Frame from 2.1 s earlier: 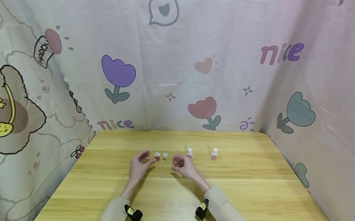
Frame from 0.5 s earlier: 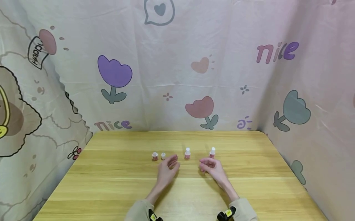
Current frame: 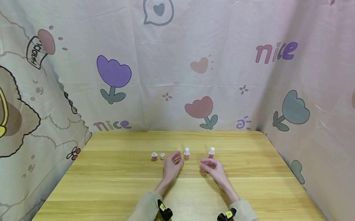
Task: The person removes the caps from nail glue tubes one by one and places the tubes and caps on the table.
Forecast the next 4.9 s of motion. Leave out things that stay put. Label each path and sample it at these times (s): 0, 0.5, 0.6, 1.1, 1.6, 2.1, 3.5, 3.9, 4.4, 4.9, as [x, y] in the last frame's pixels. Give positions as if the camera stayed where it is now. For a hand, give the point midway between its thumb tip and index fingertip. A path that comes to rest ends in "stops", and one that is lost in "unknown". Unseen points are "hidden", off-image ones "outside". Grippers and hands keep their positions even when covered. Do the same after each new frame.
small nail glue bottle with pink label: [187, 155] [187, 155] [187, 155] [187, 154] [187, 155] [187, 156] [182, 165] [183, 168] stops
left hand: [178, 158] [182, 155] [182, 154] [184, 155] [185, 157] [186, 159] [181, 170] [180, 174] stops
right hand: [198, 166] [199, 167] [199, 167] [199, 167] [199, 167] [199, 167] [194, 169] [191, 170] [188, 171] [186, 170]

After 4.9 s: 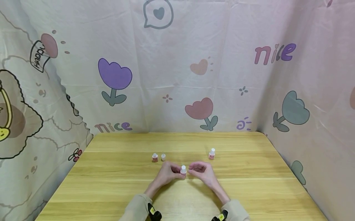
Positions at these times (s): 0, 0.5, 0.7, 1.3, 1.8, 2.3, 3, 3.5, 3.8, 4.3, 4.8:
right hand: [186, 171] [184, 171] [182, 170] [179, 171] stops

